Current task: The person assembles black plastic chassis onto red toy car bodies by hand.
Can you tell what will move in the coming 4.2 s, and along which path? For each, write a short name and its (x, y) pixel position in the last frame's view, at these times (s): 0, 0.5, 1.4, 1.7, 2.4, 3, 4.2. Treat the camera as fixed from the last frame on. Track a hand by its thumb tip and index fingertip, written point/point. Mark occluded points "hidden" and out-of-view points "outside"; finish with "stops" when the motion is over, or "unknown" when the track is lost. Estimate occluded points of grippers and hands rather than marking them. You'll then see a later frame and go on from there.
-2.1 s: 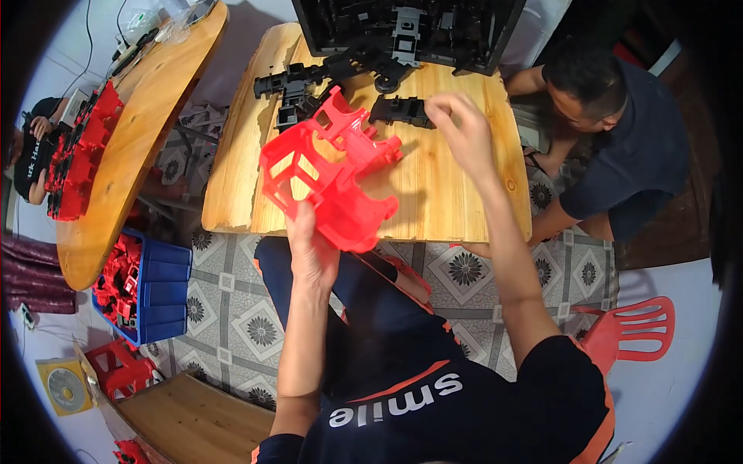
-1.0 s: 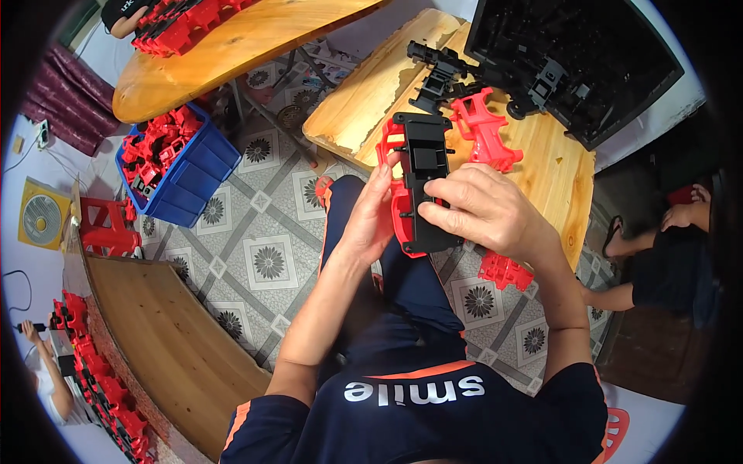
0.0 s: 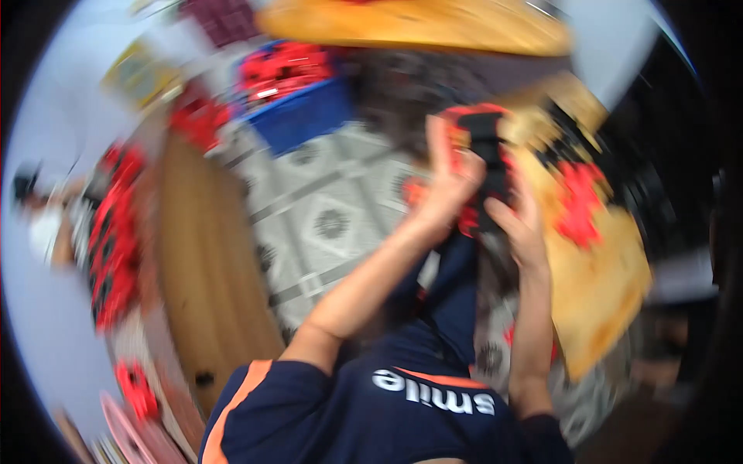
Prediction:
red toy car body: (467, 168) (188, 229) hidden hidden hidden hidden hidden
black plastic chassis: (488, 168) (205, 197) hidden hidden hidden hidden hidden
red toy car body: (579, 203) (579, 203) (579, 203) (579, 203) (543, 225) (525, 229) (486, 220)
black plastic chassis: hidden hidden hidden hidden (616, 190) (609, 246) (568, 263)
left hand: (482, 154)/(443, 114) (243, 229)/(170, 228) (119, 311)/(114, 304) (172, 168)/(157, 152) (561, 209)/(538, 184) (533, 211)/(524, 189) (487, 211)/(473, 175)
right hand: (489, 201)/(504, 154) (351, 214)/(315, 171) (389, 253)/(386, 239) (545, 215)/(569, 207) (624, 177)/(633, 172) (601, 258)/(625, 255) (572, 253)/(569, 240)

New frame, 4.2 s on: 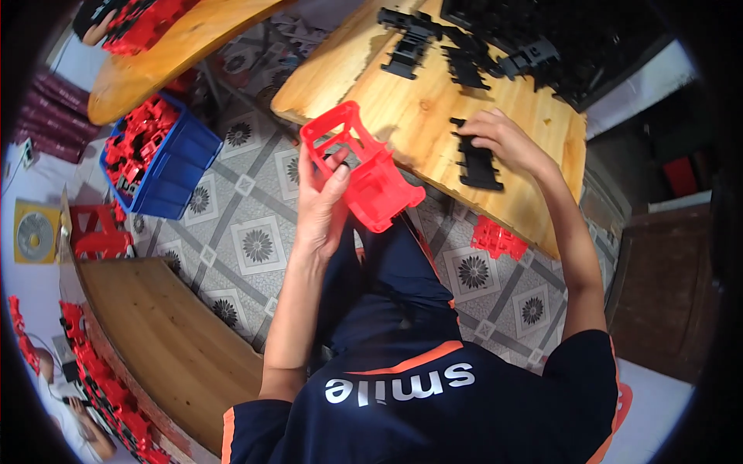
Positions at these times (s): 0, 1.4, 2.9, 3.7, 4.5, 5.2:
red toy car body: (361, 168) (352, 171) (111, 97) hidden hidden hidden
black plastic chassis: (477, 155) (369, 158) (100, 85) hidden hidden hidden
left hand: (346, 166)/(319, 136) (354, 163)/(305, 125) (88, 85)/(88, 90) (108, 76)/(93, 67) (491, 313)/(501, 291) (486, 251)/(476, 259)
right hand: (476, 143)/(466, 133) (382, 138)/(397, 120) (366, 142)/(357, 121) (507, 163)/(511, 155) (519, 251)/(531, 249) (539, 146)/(559, 147)

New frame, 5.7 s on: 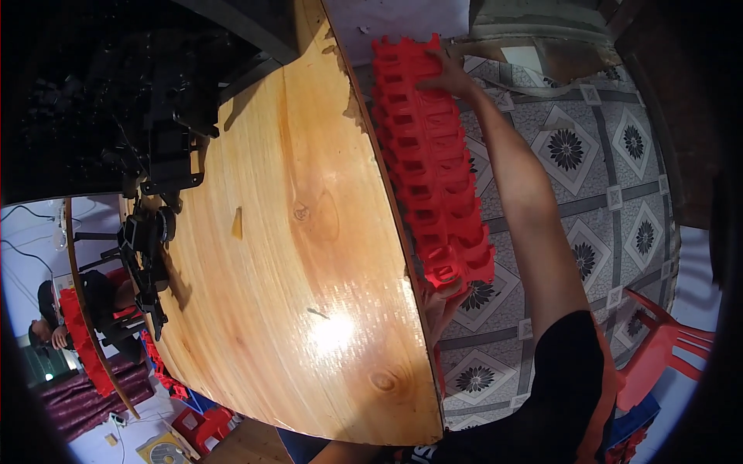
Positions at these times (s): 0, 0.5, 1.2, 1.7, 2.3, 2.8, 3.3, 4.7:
long stack of red toy car bodies: (432, 160) (512, 162) outside (214, 301) (221, 266) (188, 307) stops
red toy car body: hidden hidden hidden hidden (357, 303) (166, 422) (170, 414) (182, 450)
black plastic chassis: (130, 185) (130, 185) (130, 185) (130, 185) (130, 185) (130, 185) (61, 198) (171, 432)
left hand: (454, 280)/(438, 264) (499, 320)/(489, 294) outside (135, 344)/(135, 309) (325, 416)/(243, 413) (156, 442)/(149, 384) (161, 425)/(158, 395) outside/(169, 454)
right hand: (415, 85)/(421, 50) (527, 68)/(535, 34) unknown

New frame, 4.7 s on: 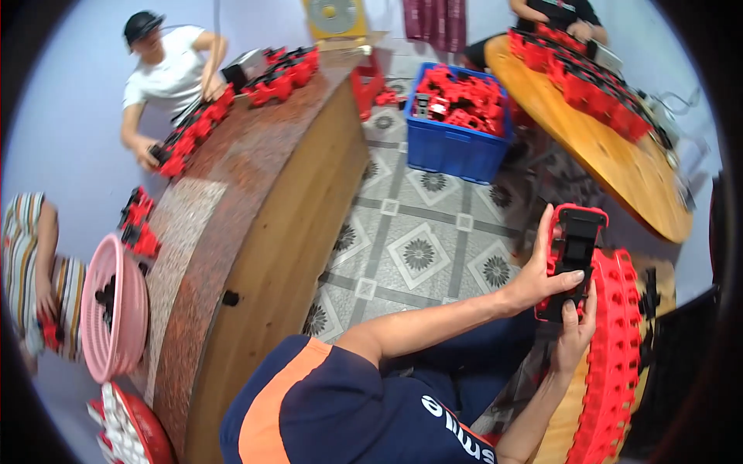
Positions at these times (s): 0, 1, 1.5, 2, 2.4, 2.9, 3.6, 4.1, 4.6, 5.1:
red toy car body: hidden hidden outside (602, 369) (560, 339) (559, 373) (548, 406) (548, 382) (544, 388) (530, 287)
black plastic chassis: (642, 350) (642, 350) (642, 350) (642, 350) (659, 394) outside outside (558, 397) (545, 403) (545, 294)
left hand: (577, 274)/(549, 205) (396, 128)/(404, 123) (575, 453)/(599, 450) (609, 363)/(607, 325) (565, 325)/(562, 301) (567, 356)/(571, 338) (562, 385)/(569, 376) (564, 377)/(574, 369) (555, 396)/(573, 350) (536, 324)/(529, 248)
right hand: (569, 300)/(586, 276) (532, 389)/(544, 388) outside (657, 385)/(657, 380) (662, 386)/(673, 391) outside outside (534, 412)/(557, 403) (589, 392)/(596, 385) (527, 333)/(555, 302)

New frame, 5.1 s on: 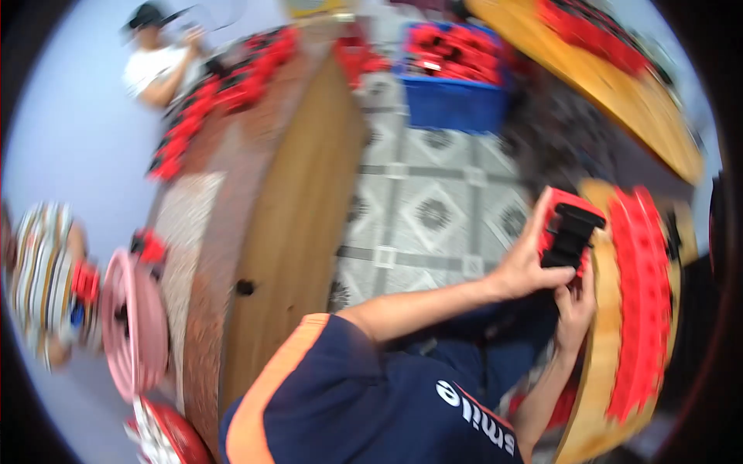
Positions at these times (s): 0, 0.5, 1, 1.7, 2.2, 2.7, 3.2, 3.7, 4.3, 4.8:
red toy car body: (555, 232) (208, 140) hidden hidden hidden hidden hidden hidden hidden hidden
black plastic chassis: (571, 238) (196, 129) hidden hidden hidden hidden hidden hidden hidden hidden
red toy car body: hidden hidden hidden (648, 389) (614, 325) (599, 331) (596, 324) (594, 312) (582, 303) (571, 281)
black plastic chassis: hidden hidden hidden hidden (654, 393) (616, 410) (595, 420) (613, 346) (601, 322) (577, 283)
left hand: (568, 272)/(548, 189) (201, 119)/(203, 120) (290, 66)/(265, 57) (628, 405)/(666, 348) (624, 323)/(619, 268) (610, 331)/(612, 275) (605, 315)/(607, 277) (596, 330)/(596, 258) (595, 329)/(596, 255) (584, 260)/(581, 231)
right hand: (559, 283)/(582, 246) (526, 278)/(526, 262) (557, 345)/(575, 341) (607, 421)/(613, 422) (669, 363)/(677, 358) (609, 422)/(624, 416) (597, 429)/(612, 419) (590, 365)/(607, 370) (594, 340)/(612, 338) (593, 302)/(613, 271)

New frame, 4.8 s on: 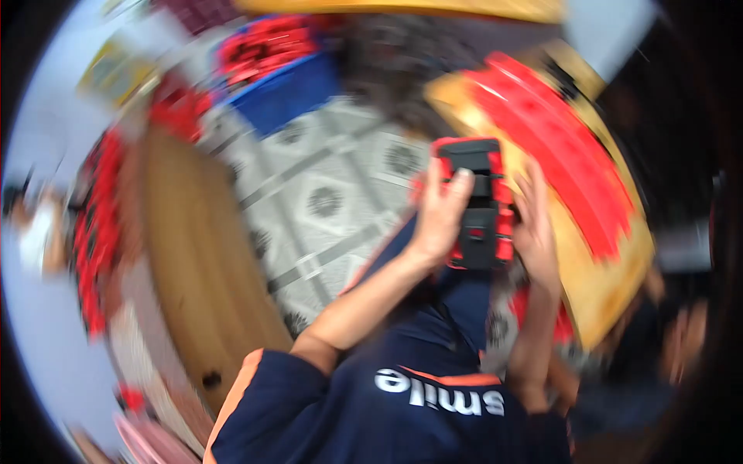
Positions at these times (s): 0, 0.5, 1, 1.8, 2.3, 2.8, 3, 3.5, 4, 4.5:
red toy car body: (470, 203) (104, 286) hidden hidden hidden hidden hidden hidden hidden hidden
black plastic chassis: (476, 203) (93, 278) hidden hidden hidden hidden hidden hidden hidden hidden
red toy car body: hidden hidden (630, 246) (613, 189) (552, 193) (557, 220) (568, 230) (547, 222) (539, 226) (537, 222)
black plastic chassis: hidden hidden hidden hidden (628, 243) (625, 250) (628, 265) (580, 234) (570, 230) (556, 237)
left hand: (469, 176)/(455, 147) (78, 270)/(83, 275) (270, 99)/(263, 76) (618, 185)/(596, 150) (542, 180)/(538, 162) (554, 219)/(543, 169) (565, 232)/(551, 174) (566, 241)/(543, 171) (562, 220)/(538, 169) (560, 239)/(538, 173)
right hand: (505, 214)/(515, 165) (384, 256)/(379, 228) (596, 256)/(626, 269) (676, 176)/(676, 174) (627, 255)/(638, 259) (619, 267)/(628, 262) (618, 289)/(627, 281) (562, 269)/(589, 253) (552, 257)/(577, 246) (579, 219)/(604, 195)

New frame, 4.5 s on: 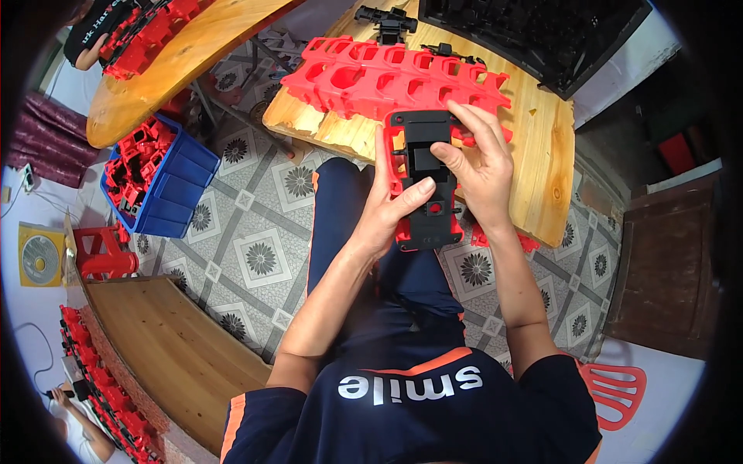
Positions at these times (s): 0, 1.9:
left hand: (428, 180)/(379, 130) (138, 313)/(123, 294)
right hand: (432, 149)/(450, 103) (488, 142)/(522, 129)

